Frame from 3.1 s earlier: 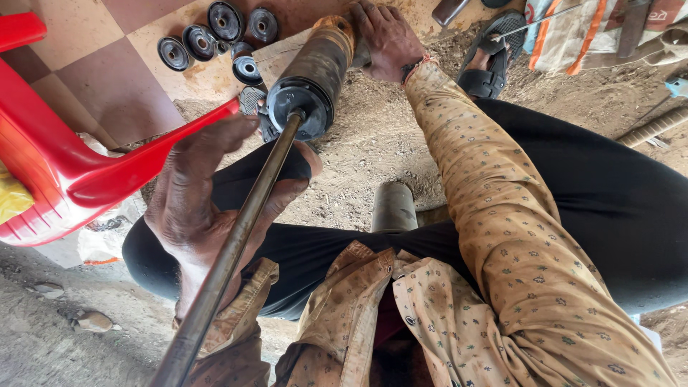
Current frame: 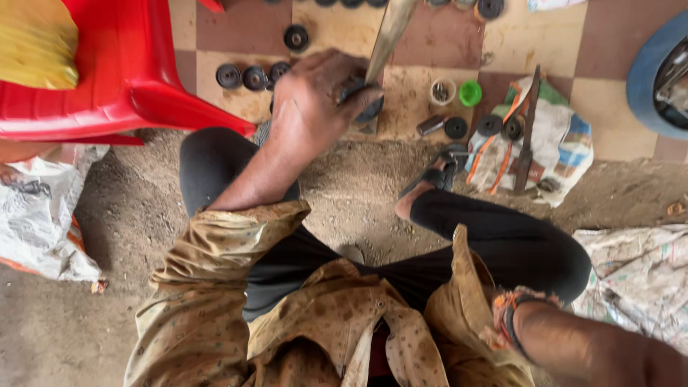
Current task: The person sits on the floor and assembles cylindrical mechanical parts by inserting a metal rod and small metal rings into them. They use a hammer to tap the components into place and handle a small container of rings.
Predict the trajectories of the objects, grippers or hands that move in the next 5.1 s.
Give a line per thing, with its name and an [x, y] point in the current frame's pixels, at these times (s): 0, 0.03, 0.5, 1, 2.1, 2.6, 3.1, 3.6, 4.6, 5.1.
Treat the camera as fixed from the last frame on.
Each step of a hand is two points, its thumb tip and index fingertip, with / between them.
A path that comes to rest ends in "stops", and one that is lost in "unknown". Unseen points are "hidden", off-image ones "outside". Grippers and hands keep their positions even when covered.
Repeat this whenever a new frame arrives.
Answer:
black shock absorber cylinder with long metal rod: [369, 99] [368, 102] [366, 100] [369, 108] [381, 102] [386, 119] [370, 182] [378, 229] stops
small clear plastic jar of metal rings: [442, 91] [442, 91] [442, 91] [442, 91] [465, 46] [517, 103] [508, 126] [504, 131] [432, 154] [431, 166]
left hand: [378, 92]/[366, 69] [379, 93]/[365, 71] [382, 112]/[365, 61] [375, 105]/[363, 95] [390, 119]/[394, 102] [360, 190]/[403, 157] [358, 347]/[383, 321] [389, 291]/[400, 275] [429, 175]/[411, 116] [430, 185]/[409, 129]

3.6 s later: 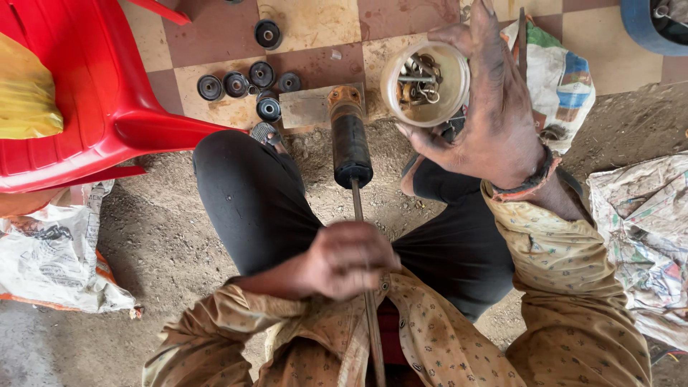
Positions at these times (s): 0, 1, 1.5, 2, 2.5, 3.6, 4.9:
small clear plastic jar of metal rings: [426, 84] [395, 122] [394, 136] [388, 116] [393, 116] [383, 109] [385, 131]
left hand: [379, 273]/[387, 255] [402, 147]/[365, 87] [405, 157]/[365, 102] [403, 147]/[352, 92] [409, 155]/[358, 92] [401, 150]/[351, 88] [413, 151]/[355, 93]
right hand: [403, 122]/[479, 1] [399, 126]/[406, 114] [394, 124]/[416, 120] [421, 102]/[423, 100] [430, 91]/[428, 93] [427, 99]/[434, 92] [374, 163]/[385, 83]

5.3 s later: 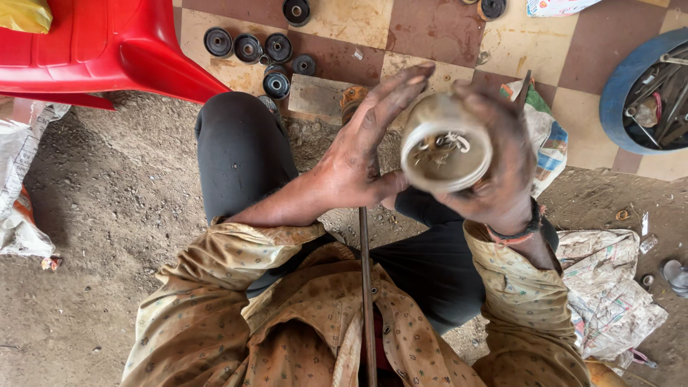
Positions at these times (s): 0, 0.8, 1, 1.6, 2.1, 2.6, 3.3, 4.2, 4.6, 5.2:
small clear plastic jar of metal rings: [445, 145] [432, 135] [432, 134] [426, 131] [418, 121] [418, 121] [431, 140] [424, 124] [425, 124] [418, 123]
left hand: [424, 182]/[420, 99] [422, 156]/[421, 100] [423, 157]/[422, 102] [419, 156]/[406, 98] [413, 153]/[393, 85] [418, 153]/[392, 85] [423, 162]/[419, 113] [418, 161]/[398, 92] [424, 163]/[401, 95] [423, 163]/[396, 88]
right hand: [411, 181]/[471, 105] [436, 145]/[452, 118] [438, 137]/[456, 132] [423, 118]/[446, 122] [451, 126]/[452, 118] [450, 136]/[447, 127] [434, 147]/[436, 134] [449, 129]/[455, 121] [455, 128]/[462, 119] [480, 115]/[471, 117]

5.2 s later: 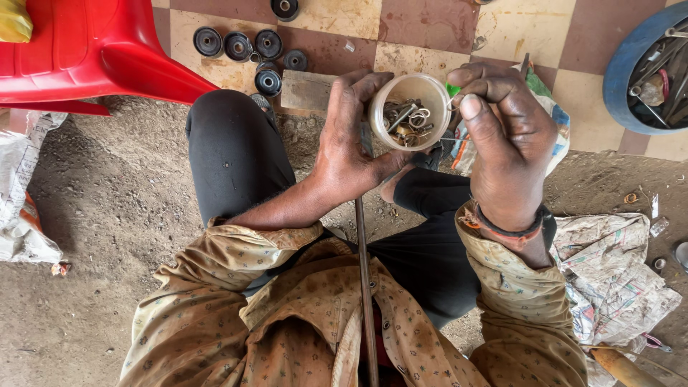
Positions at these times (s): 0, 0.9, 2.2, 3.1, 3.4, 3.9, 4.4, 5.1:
small clear plastic jar of metal rings: [410, 113] [411, 118] [403, 137] [403, 140] [400, 131] [412, 129] stops
left hand: [417, 154]/[384, 77] [416, 154]/[381, 77] [404, 155]/[387, 102] [409, 156]/[390, 107] [407, 153]/[377, 92] [416, 158]/[387, 90] [419, 153]/[393, 93] [416, 158]/[396, 92]
right hand: [472, 101]/[462, 104] [476, 123]/[464, 116] [403, 147]/[416, 136] [399, 141]/[422, 142] [422, 139]/[433, 132] [437, 135]/[435, 128] [434, 147]/[430, 128] [434, 136]/[443, 130]

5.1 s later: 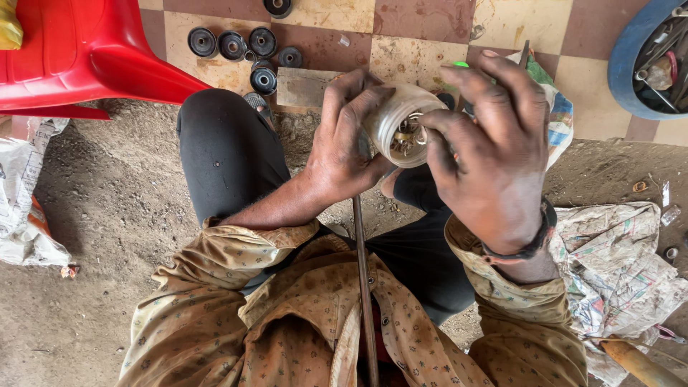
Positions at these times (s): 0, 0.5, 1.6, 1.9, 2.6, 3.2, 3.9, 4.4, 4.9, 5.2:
small clear plastic jar of metal rings: [404, 125] [404, 115] [403, 110] [404, 114] [403, 123] [402, 128] [410, 135] [405, 137] [406, 128] [408, 125]
left hand: [409, 152]/[383, 87] [403, 147]/[371, 77] [404, 143]/[369, 73] [410, 149]/[371, 76] [411, 148]/[379, 87] [410, 153]/[379, 93] [409, 166]/[397, 98] [408, 163]/[396, 105] [411, 161]/[387, 94] [407, 157]/[383, 88]
right hand: [423, 130]/[432, 124] [469, 118]/[464, 108] [427, 120]/[450, 115] [421, 135]/[445, 128] [428, 135]/[425, 126] [435, 140]/[455, 132] [418, 131]/[429, 124] [401, 162]/[411, 139] [428, 134]/[429, 128] [473, 113]/[453, 119]

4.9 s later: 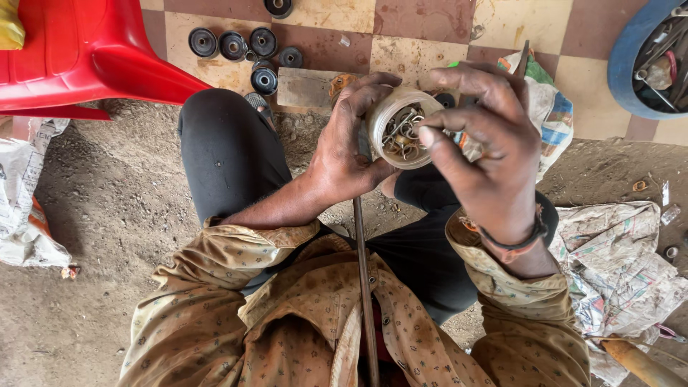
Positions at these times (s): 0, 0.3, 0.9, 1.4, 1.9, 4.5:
black shock absorber cylinder with long metal rod: [357, 209] [357, 209] [354, 168] [358, 155] [377, 103] [370, 75]
small clear plastic jar of metal rings: [405, 128] [407, 125] [261, 26] [259, 16] [295, 75] hidden
left hand: [410, 161]/[386, 93] [407, 156]/[382, 87] [318, 66]/[232, 21] [302, 43]/outside [310, 72]/[275, 45] [335, 51]/outside
right hand: [427, 134]/[428, 127] [472, 113]/[452, 118] [378, 257]/[379, 263] [356, 273]/[352, 275] [527, 122]/[508, 115] outside

